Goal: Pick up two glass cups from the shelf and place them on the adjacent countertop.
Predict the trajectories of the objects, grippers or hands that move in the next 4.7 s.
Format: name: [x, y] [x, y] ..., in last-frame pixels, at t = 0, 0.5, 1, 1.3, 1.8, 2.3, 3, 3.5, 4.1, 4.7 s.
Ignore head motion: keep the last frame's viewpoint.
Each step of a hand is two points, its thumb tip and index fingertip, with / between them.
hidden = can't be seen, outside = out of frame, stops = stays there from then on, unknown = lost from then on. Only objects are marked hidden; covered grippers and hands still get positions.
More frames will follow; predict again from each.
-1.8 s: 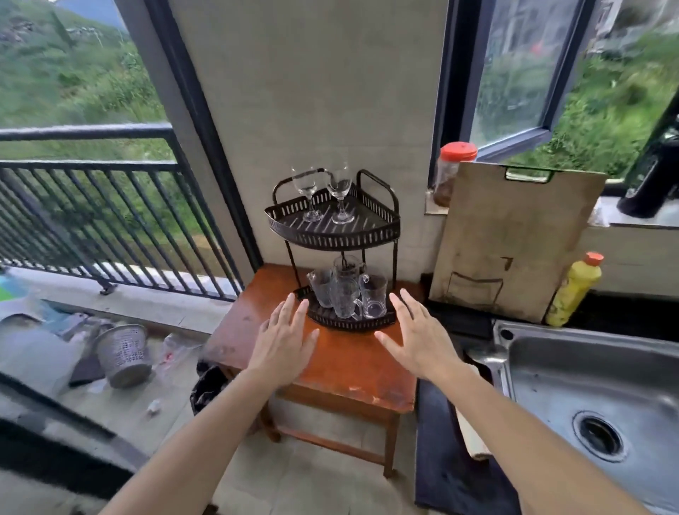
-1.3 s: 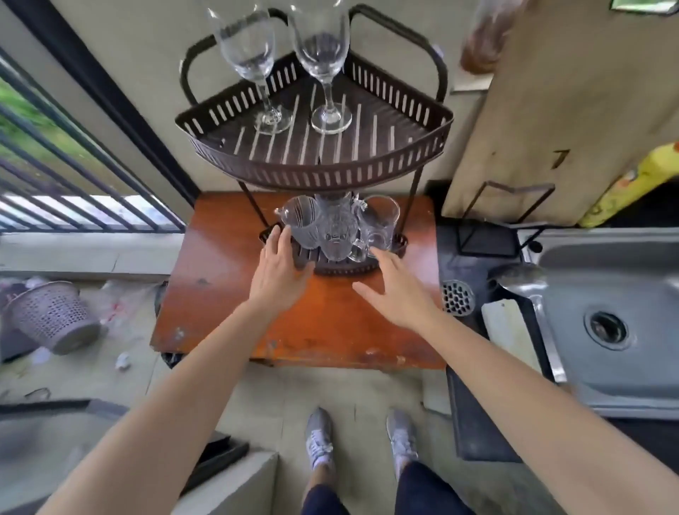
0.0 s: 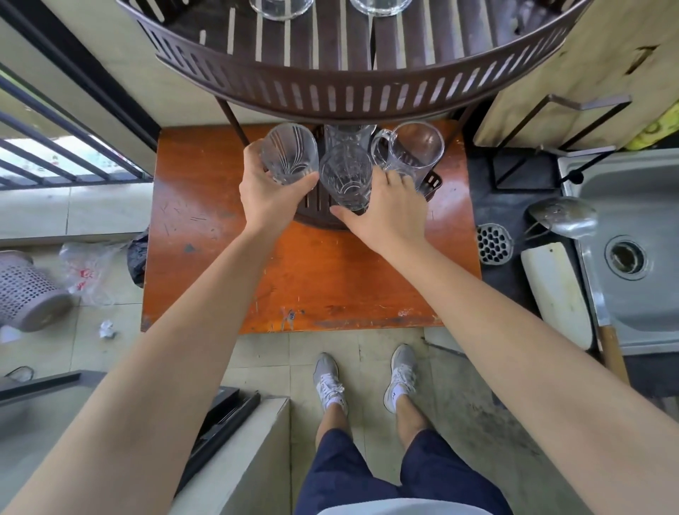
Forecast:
ribbed glass mug: [290, 155] [273, 162] [439, 236] outside hidden hidden hidden outside outside outside
grid-patterned glass mug: [347, 176] [355, 184] [608, 325] outside hidden hidden hidden outside outside outside
left hand: [315, 173]/[272, 148] [301, 183]/[250, 146] [468, 272]/[433, 212] outside unknown
right hand: [334, 203]/[379, 164] [328, 201]/[376, 165] [550, 317]/[633, 309] outside unknown

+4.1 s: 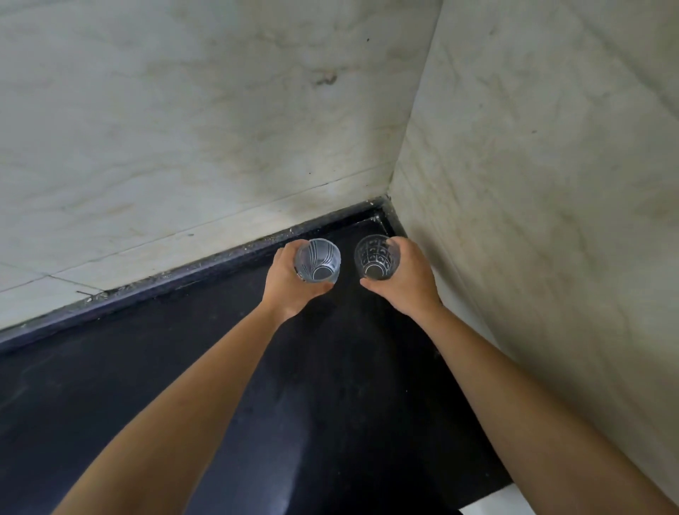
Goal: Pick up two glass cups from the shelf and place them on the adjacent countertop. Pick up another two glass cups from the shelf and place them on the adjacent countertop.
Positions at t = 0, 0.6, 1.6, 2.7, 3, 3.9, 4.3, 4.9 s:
ribbed glass mug: [318, 261] [322, 240] stops
grid-patterned glass mug: [377, 258] [361, 236] stops
left hand: [331, 286]/[310, 246] [319, 262]/[316, 218] outside unknown
right hand: [359, 282]/[385, 243] [366, 259]/[359, 211] [30, 424]/[9, 325] unknown

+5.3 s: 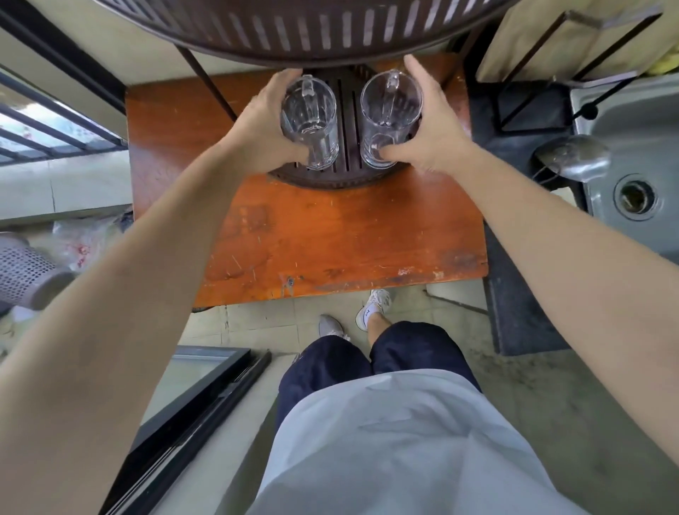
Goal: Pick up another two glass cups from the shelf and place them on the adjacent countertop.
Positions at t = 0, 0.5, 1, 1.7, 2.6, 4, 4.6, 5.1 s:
straight clear glass mug: [311, 120] [309, 131] [292, 125] outside outside outside outside outside
flared clear glass mug: [388, 117] [383, 123] [390, 127] outside outside outside outside outside
left hand: [307, 153]/[294, 73] [327, 158]/[299, 98] [315, 148]/[275, 94] outside outside outside outside outside
right hand: [381, 153]/[410, 64] [377, 165]/[387, 76] [368, 161]/[409, 112] outside outside outside outside outside

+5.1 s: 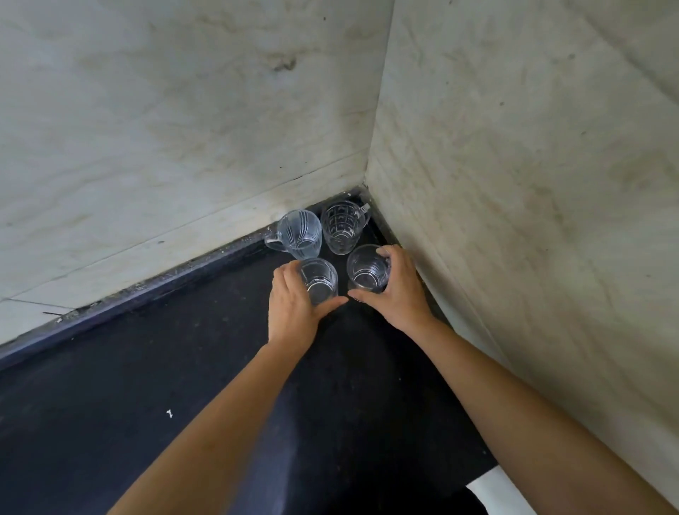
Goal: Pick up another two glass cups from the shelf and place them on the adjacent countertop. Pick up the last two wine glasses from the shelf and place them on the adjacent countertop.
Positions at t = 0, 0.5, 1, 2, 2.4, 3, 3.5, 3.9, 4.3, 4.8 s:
left hand: [348, 295]/[303, 264] [349, 285]/[299, 260] [186, 375]/[136, 345] unknown
right hand: [349, 296]/[375, 253] [352, 295]/[379, 244] [331, 301]/[359, 239] unknown

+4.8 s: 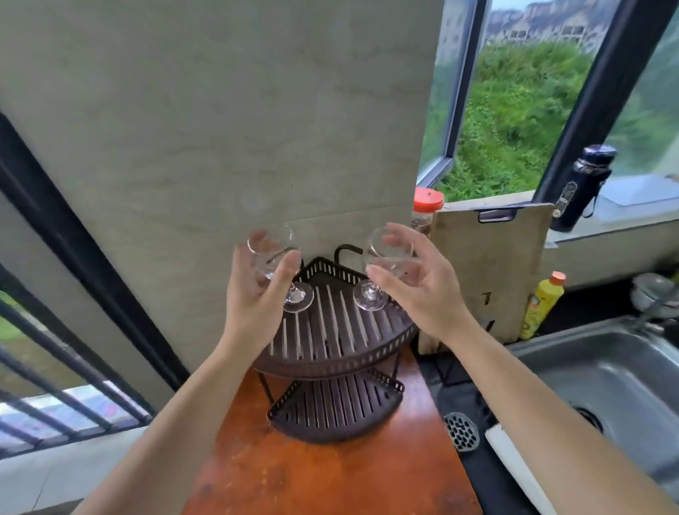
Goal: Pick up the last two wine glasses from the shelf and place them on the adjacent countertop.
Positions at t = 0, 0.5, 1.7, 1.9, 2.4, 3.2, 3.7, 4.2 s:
stemmed wine glass: [279, 263] [579, 343] hidden hidden hidden hidden hidden hidden
stemmed wine glass: [384, 263] outside hidden hidden hidden hidden hidden hidden
left hand: [297, 250]/[275, 229] [628, 360]/[603, 307] unknown
right hand: [370, 270]/[385, 229] outside unknown

